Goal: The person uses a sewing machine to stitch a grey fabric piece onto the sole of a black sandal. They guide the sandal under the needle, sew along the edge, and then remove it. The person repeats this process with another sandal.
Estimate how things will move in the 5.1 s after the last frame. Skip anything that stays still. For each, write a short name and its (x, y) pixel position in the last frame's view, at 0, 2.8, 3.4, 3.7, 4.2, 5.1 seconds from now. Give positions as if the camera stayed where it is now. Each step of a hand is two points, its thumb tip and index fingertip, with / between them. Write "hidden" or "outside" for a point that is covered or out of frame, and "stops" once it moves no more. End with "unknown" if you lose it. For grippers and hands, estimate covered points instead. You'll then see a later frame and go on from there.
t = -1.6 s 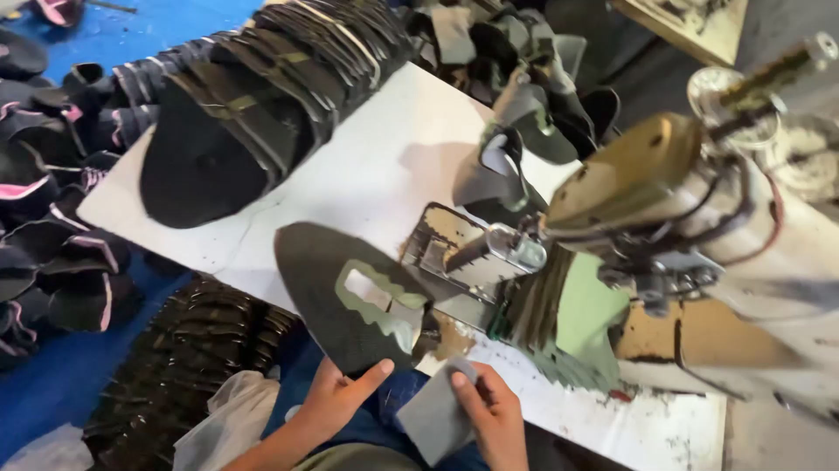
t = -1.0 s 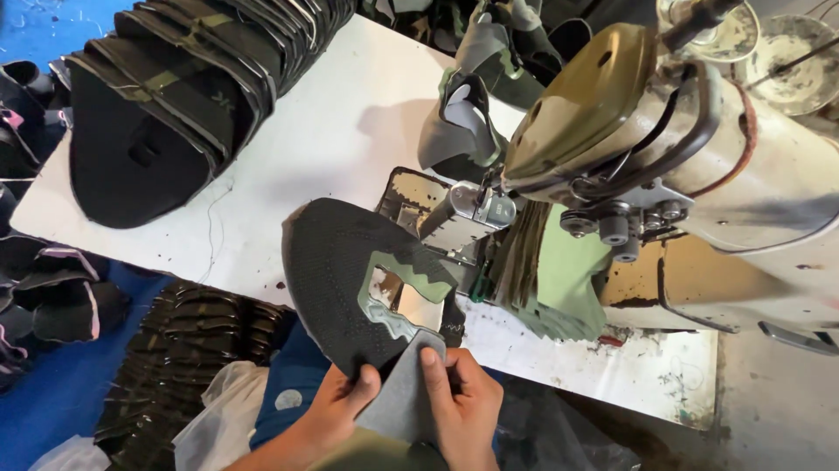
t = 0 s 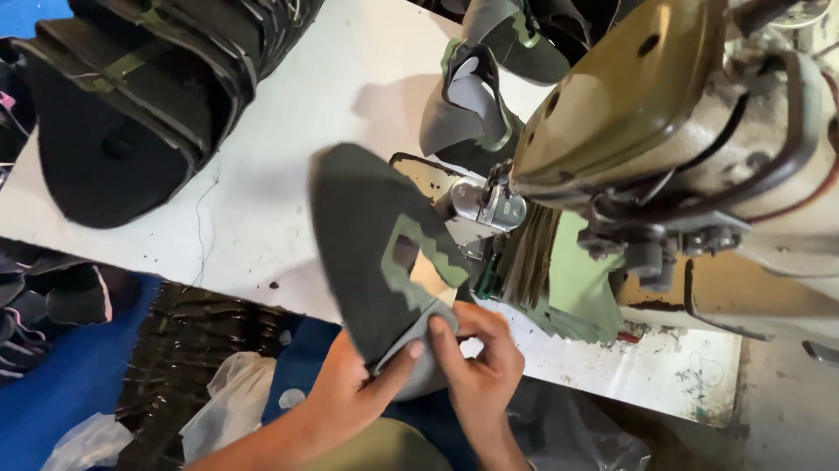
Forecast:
black shoe upper with green trim: (380, 249) (417, 161) (411, 181) (402, 190) (387, 181) (399, 171)
grey fabric piece: (419, 356) (451, 251) (436, 264) (449, 298) (442, 272) (424, 240)
left hand: (419, 350)/(425, 320) (444, 248)/(427, 210) (427, 297)/(456, 273) (430, 318)/(459, 292) (440, 286)/(463, 262) (412, 282)/(439, 257)
right hand: (439, 325)/(454, 311) (598, 298)/(623, 276) (507, 312)/(468, 282) (479, 334)/(467, 289) (487, 293)/(463, 279) (413, 307)/(414, 288)

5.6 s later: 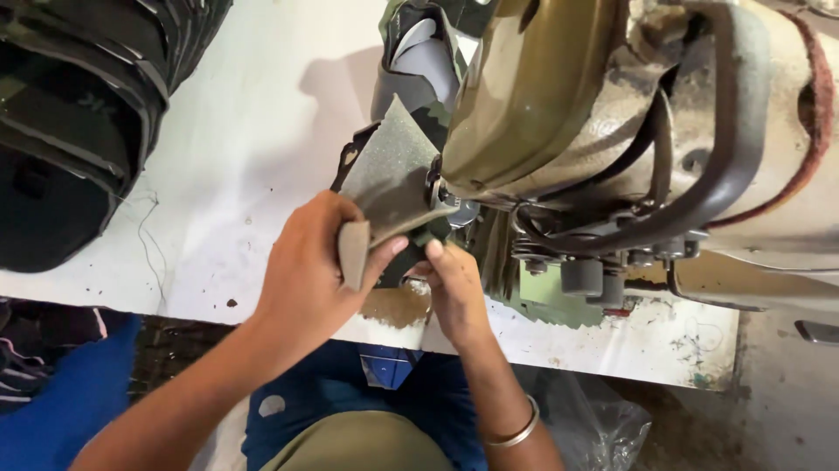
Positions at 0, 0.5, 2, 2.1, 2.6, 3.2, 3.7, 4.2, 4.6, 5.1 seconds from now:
black shoe upper with green trim: (400, 255) (345, 175) hidden hidden hidden (382, 154) (345, 250) (346, 169) (328, 190) (320, 188)
grey fabric piece: (391, 190) (396, 207) (381, 201) (380, 196) (381, 173) (386, 239) (391, 217) (397, 177) (395, 172) (391, 153)
left hand: (399, 244)/(356, 222) (404, 292)/(408, 252) (403, 262)/(415, 236) (405, 259)/(418, 230) (410, 237)/(420, 205) (413, 310)/(424, 280) (431, 287)/(442, 263) (397, 245)/(414, 235) (395, 252)/(407, 225) (397, 228)/(398, 214)
right hand: (437, 247)/(412, 251) (396, 273)/(392, 263) (388, 291)/(373, 282) (390, 288)/(375, 276) (394, 272)/(383, 252) (447, 281)/(440, 263) (440, 297)/(451, 257) (396, 276)/(408, 249) (388, 267)/(390, 227) (351, 256)/(336, 244)

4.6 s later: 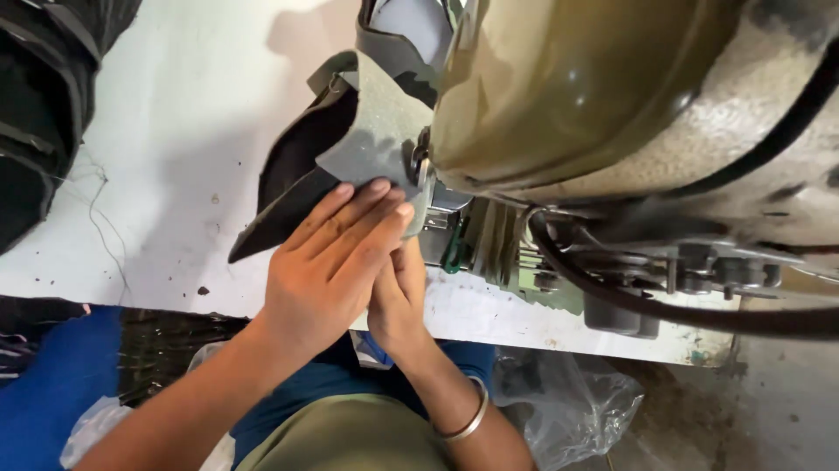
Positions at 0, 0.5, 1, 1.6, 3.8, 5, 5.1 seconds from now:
black shoe upper with green trim: (299, 164) (289, 161) (311, 163) (334, 203) (416, 38) stops
grey fabric piece: (380, 137) (373, 113) (349, 126) (343, 149) outside stops
grey fabric piece: hidden hidden hidden hidden hidden (538, 415) (503, 376)
left hand: (385, 235)/(397, 205) (384, 209)/(384, 193) (392, 219)/(402, 196) (414, 229)/(413, 199) (348, 165)/(323, 111) (535, 463)/(545, 401) (481, 436)/(471, 390)
right hand: (380, 247)/(381, 199) (336, 236)/(320, 222) (372, 247)/(356, 238) (445, 269)/(446, 236) outside (557, 361)/(559, 361) (564, 327)/(528, 316)

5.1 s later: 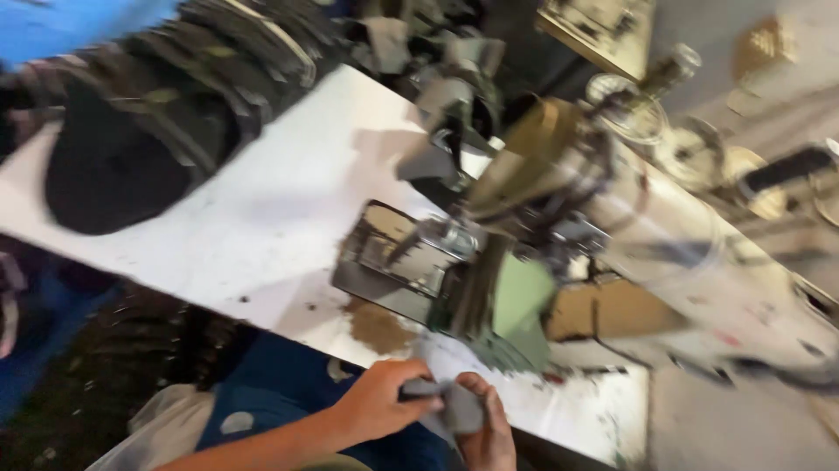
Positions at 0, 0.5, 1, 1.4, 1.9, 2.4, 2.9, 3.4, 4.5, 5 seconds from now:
black shoe upper with green trim: (111, 160) (111, 160) (121, 158) (213, 254) (323, 299) (326, 305) (332, 308) (381, 246) (425, 201) (406, 198)
grey fabric piece: (448, 403) (377, 381) (438, 369) (438, 379) (375, 413) (372, 405) (380, 410) (392, 345) (383, 252) (398, 261)
left hand: (439, 414)/(435, 386) (351, 334)/(342, 326) (164, 102)/(168, 98) (278, 280)/(280, 272) (358, 382)/(363, 361) (356, 396)/(370, 366) (364, 396)/(374, 373) (406, 302)/(415, 267) (402, 245)/(416, 239) (412, 250)/(424, 231)
right hand: (491, 385)/(465, 380) (397, 360)/(393, 345) (453, 359)/(456, 349) (464, 359)/(458, 348) (395, 376)/(387, 380) (396, 368)/(399, 376) (394, 369)/(406, 352) (419, 301)/(426, 290) (655, 411)/(675, 410) unknown

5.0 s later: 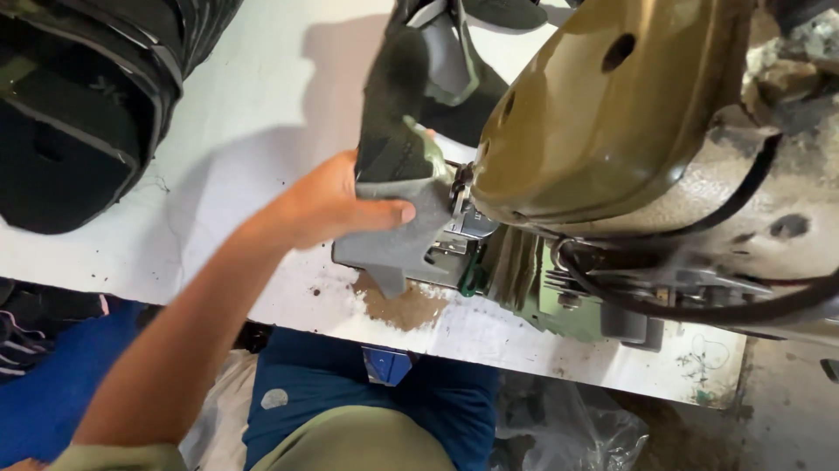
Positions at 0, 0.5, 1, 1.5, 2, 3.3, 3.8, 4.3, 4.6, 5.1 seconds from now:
black shoe upper with green trim: (396, 118) (340, 163) (364, 175) (359, 182) (341, 169) (401, 248) (359, 164) (372, 133) hidden hidden
grey fabric piece: (393, 238) (405, 265) (409, 275) (411, 310) (411, 279) (401, 188) (402, 205) (400, 183) (402, 161) (381, 191)
left hand: (408, 222)/(429, 175) (403, 249)/(383, 201) (379, 259)/(382, 232) (394, 338)/(421, 307) (396, 302)/(427, 274) (406, 256)/(357, 233) (403, 289)/(415, 265) (395, 251)/(406, 237) (390, 231)/(407, 215) (406, 268)/(417, 244)

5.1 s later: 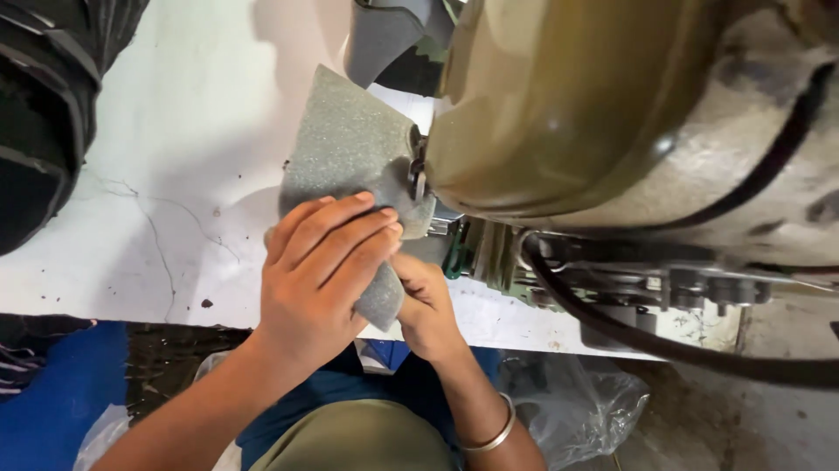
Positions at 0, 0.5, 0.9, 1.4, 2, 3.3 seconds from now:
black shoe upper with green trim: hidden hidden hidden (320, 239) (308, 161) (316, 110)
grey fabric piece: (354, 170) (359, 144) (360, 188) (378, 210) (377, 172) (375, 98)
left hand: (386, 257)/(393, 230) (389, 231)/(401, 193) (364, 263)/(380, 227) (433, 294)/(442, 264) (397, 244)/(415, 227) (384, 194)/(394, 181)
right hand: (380, 286)/(362, 272) (381, 263)/(371, 248) (387, 261)/(393, 235) (447, 267)/(452, 246) (397, 268)/(413, 238) (356, 235)/(345, 219)

